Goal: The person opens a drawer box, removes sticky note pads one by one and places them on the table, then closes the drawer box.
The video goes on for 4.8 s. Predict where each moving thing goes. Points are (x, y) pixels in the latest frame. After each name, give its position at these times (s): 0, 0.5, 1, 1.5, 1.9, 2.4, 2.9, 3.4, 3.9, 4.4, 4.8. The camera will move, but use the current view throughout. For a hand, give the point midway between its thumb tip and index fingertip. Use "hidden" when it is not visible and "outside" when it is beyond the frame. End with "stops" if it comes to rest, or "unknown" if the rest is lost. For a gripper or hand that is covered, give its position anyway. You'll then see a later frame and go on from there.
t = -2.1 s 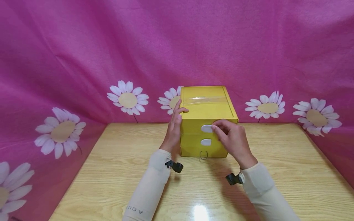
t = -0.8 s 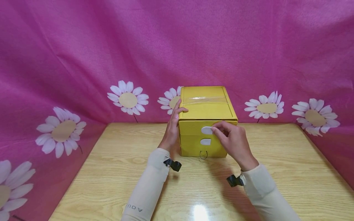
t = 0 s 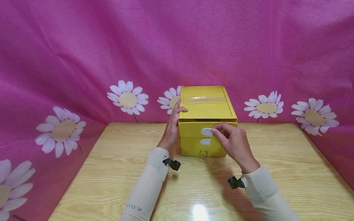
yellow drawer with white tab handle: (207, 129) (207, 129) (207, 131) (208, 132) (208, 132) (208, 134) (209, 135) (209, 136) (209, 138) stops
right hand: (213, 130) (213, 132) (213, 134) (214, 137) (214, 139) (214, 141) (215, 143) (215, 145) (216, 147) (216, 149) (216, 150)

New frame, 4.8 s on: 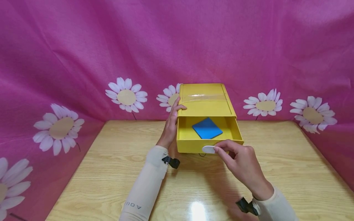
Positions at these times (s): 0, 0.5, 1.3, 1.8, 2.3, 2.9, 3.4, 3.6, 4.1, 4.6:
right hand: (216, 148) (216, 151) (215, 155) (216, 155) (216, 157) (217, 160) (220, 161) (222, 160) (227, 152) (225, 143)

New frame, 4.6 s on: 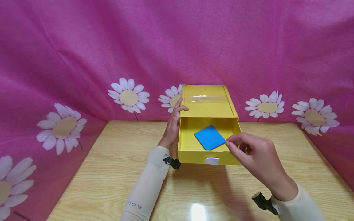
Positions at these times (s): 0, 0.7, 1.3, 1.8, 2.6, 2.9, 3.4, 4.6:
right hand: (227, 144) (219, 138) (211, 138) (208, 138) (205, 138) (207, 137) (208, 138) (210, 136)

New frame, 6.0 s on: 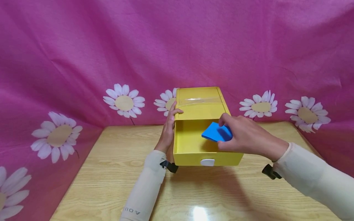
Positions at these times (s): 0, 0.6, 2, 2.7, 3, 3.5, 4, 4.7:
blue sticky note pad: (217, 133) (226, 133) (247, 132) (257, 135) (261, 137) (262, 140) (266, 142) (272, 143)
right hand: (220, 135) (229, 134) (250, 135) (258, 137) (261, 138) (262, 142) (265, 143) (270, 144)

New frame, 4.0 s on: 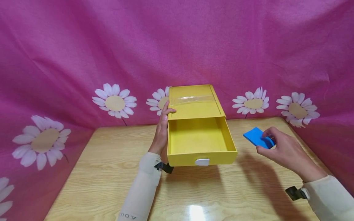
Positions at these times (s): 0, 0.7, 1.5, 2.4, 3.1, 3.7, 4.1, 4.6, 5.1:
blue sticky note pad: (259, 139) (265, 139) (270, 145) (266, 149) (265, 152) stops
right hand: (258, 140) (263, 140) (267, 145) (265, 149) (262, 152) stops

